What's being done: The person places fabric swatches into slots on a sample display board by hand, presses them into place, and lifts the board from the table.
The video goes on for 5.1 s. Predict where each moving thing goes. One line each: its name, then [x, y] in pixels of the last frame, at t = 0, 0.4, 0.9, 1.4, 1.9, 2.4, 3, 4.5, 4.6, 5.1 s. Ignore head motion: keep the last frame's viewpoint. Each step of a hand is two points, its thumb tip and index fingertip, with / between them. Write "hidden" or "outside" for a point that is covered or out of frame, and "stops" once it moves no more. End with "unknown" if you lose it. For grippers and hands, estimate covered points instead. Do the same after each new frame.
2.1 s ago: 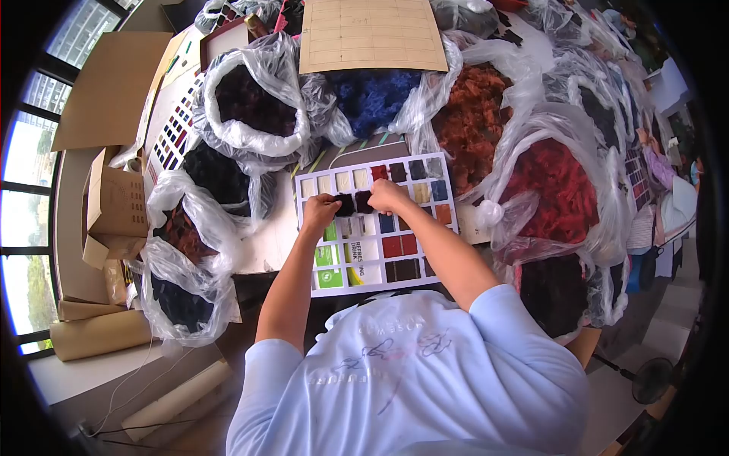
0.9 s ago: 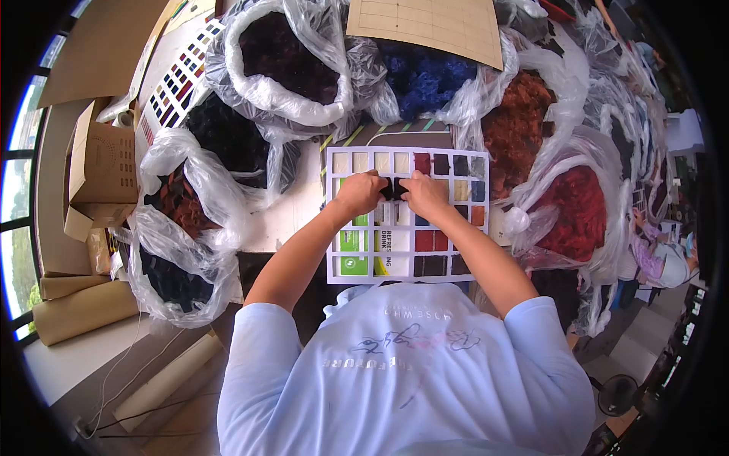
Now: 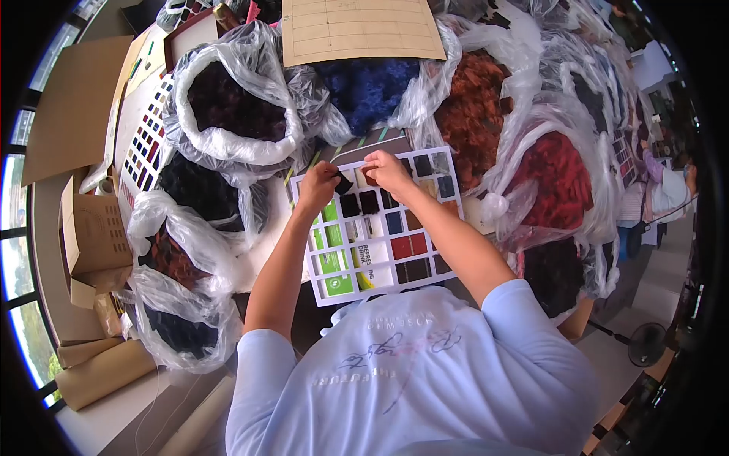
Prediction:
blue fabric swatch: hidden hidden hidden hidden hidden [355, 109] [346, 111] [325, 253] [340, 237] [355, 234]
brown fabric swatch: hidden hidden hidden hidden hidden [503, 125] [497, 155] [384, 241] [380, 232] [374, 231]
left hand: [338, 180]/[336, 169] [342, 175]/[344, 169] [338, 196]/[345, 178] [342, 168]/[349, 158] [345, 115]/[343, 112] [339, 112]/[344, 107] [331, 122]/[332, 111] [326, 251]/[320, 236] [340, 235]/[336, 220] [348, 237]/[351, 226]
right hand: [369, 173]/[365, 159] [360, 173]/[357, 166] [360, 186]/[359, 173] [359, 199]/[358, 177] [373, 181]/[373, 176] [487, 139]/[494, 142] [489, 164]/[488, 155] [395, 230]/[391, 220] [387, 223]/[382, 214] [377, 232]/[375, 231]

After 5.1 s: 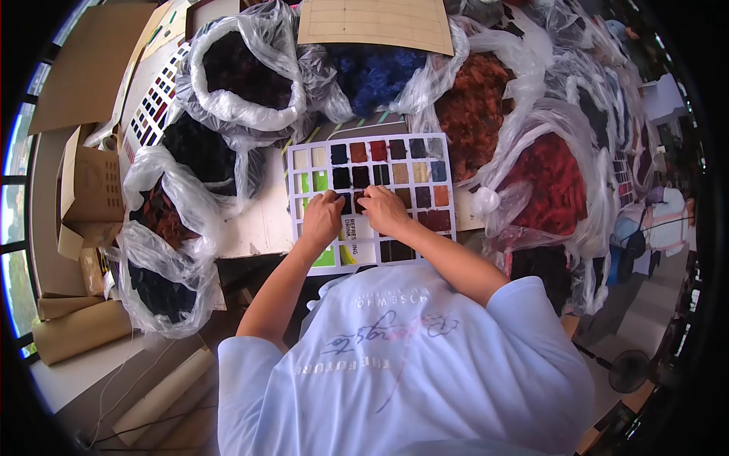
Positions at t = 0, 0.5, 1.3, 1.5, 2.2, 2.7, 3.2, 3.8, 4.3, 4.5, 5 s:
large red fabric swatch: hidden hidden [476, 186] [462, 175] [432, 178] [488, 222] [484, 228] [410, 185] [350, 217] [359, 212] [367, 217]
large dark brown fabric swatch: hidden hidden hidden hidden [551, 284] [570, 275] [562, 275] [532, 262] [389, 244] [378, 242] [362, 256]
left hand: [336, 209]/[341, 199] [341, 207]/[342, 207] [548, 227]/[540, 217] [546, 220]/[540, 213] [522, 211]/[516, 206] [561, 242]/[561, 238] [558, 242]/[554, 234] [465, 205]/[459, 198] [342, 220]/[346, 214] [353, 216]/[360, 213] [364, 232]/[370, 230]
right hand: [366, 208]/[364, 207] [374, 212]/[373, 211] [555, 290]/[555, 288] [551, 286]/[553, 283] [554, 288]/[557, 282] [568, 282]/[570, 279] [561, 280]/[562, 278] [535, 268]/[537, 264] [395, 241]/[397, 235] [381, 242]/[385, 228] [369, 263]/[378, 244]

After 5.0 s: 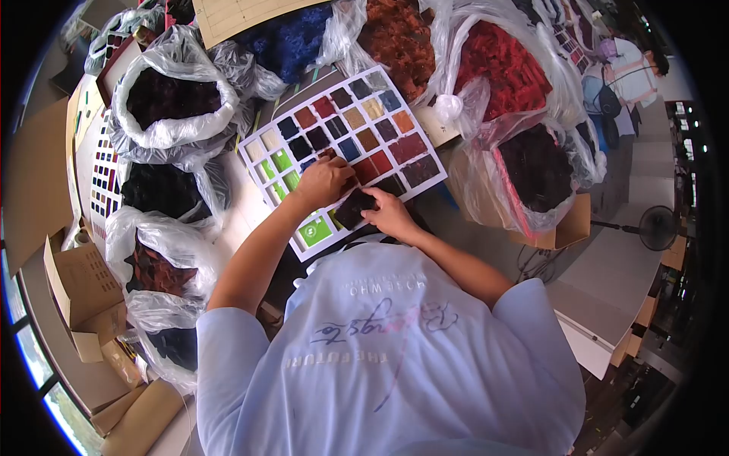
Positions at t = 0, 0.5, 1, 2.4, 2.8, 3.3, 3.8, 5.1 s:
white sample display board: [342, 157] [342, 157] [342, 157] [342, 157] [342, 157] [339, 160] [386, 109] [549, 56]
large dark brown fabric swatch: [354, 209] [345, 221] [336, 217] [329, 214] [363, 199] [363, 199] [363, 199] hidden
left hand: [345, 183]/[350, 179] [334, 206]/[347, 189] [326, 198]/[340, 187] [321, 199]/[330, 180] [295, 199]/[301, 185] [290, 234]/[291, 230] [338, 218]/[336, 210] [424, 198]/[418, 210]
right hand: [364, 213]/[365, 191] [358, 228]/[348, 208] [352, 224]/[346, 206] [337, 221]/[326, 214] [349, 204]/[350, 199] [412, 187]/[405, 194] [444, 164]/[439, 151] [534, 60]/[526, 47]

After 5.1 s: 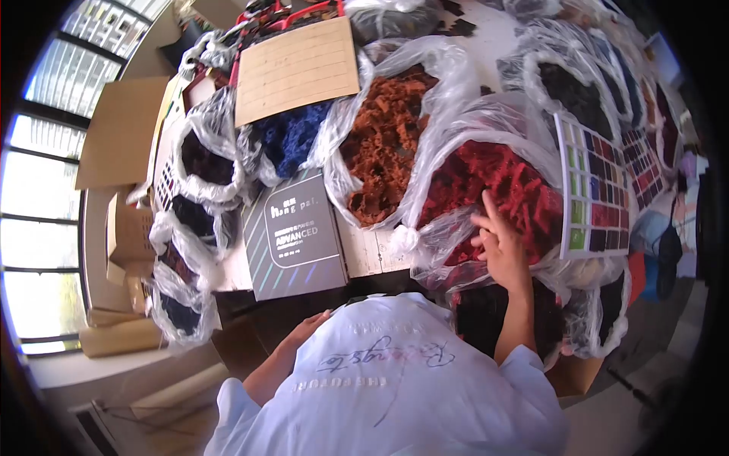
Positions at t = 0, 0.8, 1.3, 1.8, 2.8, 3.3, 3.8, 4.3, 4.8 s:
left hand: [329, 314]/[334, 317] [202, 323]/[199, 307] [211, 332]/[200, 312] [197, 345]/[197, 330] [199, 341]/[178, 333] [201, 338]/[180, 329] [201, 331]/[181, 321] [201, 328]/[181, 319] [150, 361]/[135, 345]
right hand: [492, 225]/[488, 202] [246, 308]/[244, 293] [193, 319]/[201, 314] [161, 355]/[161, 349] [208, 287]/[219, 284] [175, 323]/[180, 320] [129, 404]/[127, 405] [129, 403]/[133, 405] [159, 415]/[168, 418]

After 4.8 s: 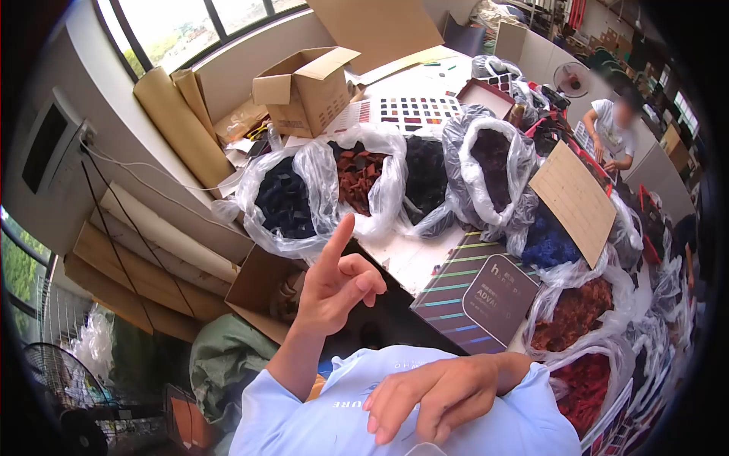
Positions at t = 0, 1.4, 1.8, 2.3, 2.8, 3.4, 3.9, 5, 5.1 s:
left hand: [368, 278]/[346, 214] [308, 226]/[354, 213] [320, 232]/[338, 240] [385, 102]/[399, 130] [547, 68]/[513, 69] [378, 132]/[391, 151] [335, 412]/[268, 410] [356, 359]/[350, 352] [358, 368]/[356, 364]
right hand: [453, 441]/[429, 445] [471, 306]/[453, 301] [459, 306]/[441, 301] [452, 307]/[436, 300] [440, 304]/[427, 300] [433, 314]/[422, 308] [423, 310]/[414, 307] [380, 343]/[380, 340] [372, 385]/[360, 371]

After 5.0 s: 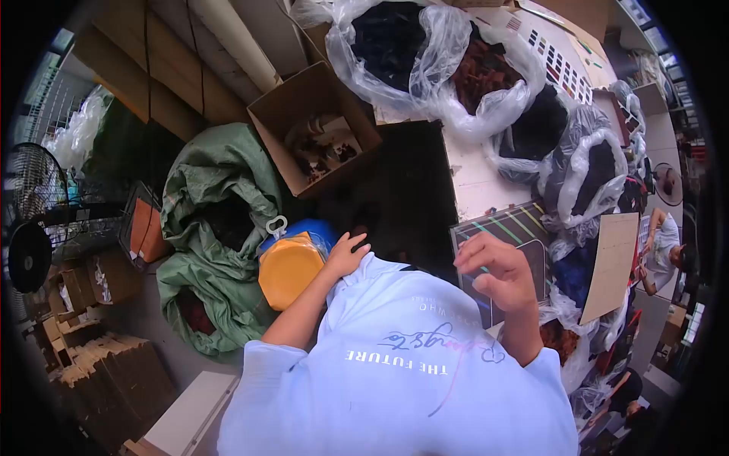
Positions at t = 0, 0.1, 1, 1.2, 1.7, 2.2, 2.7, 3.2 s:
left hand: [368, 247]/[363, 234] [360, 254]/[357, 247] [333, 257]/[332, 255] [336, 252]/[335, 250] [353, 222]/[354, 221] [344, 219]/[346, 222] [325, 222]/[324, 228] [396, 46]/[396, 59]
right hand: [474, 286]/[466, 276] [490, 364]/[470, 330] [556, 454]/[556, 454] [575, 442]/[589, 436] unknown

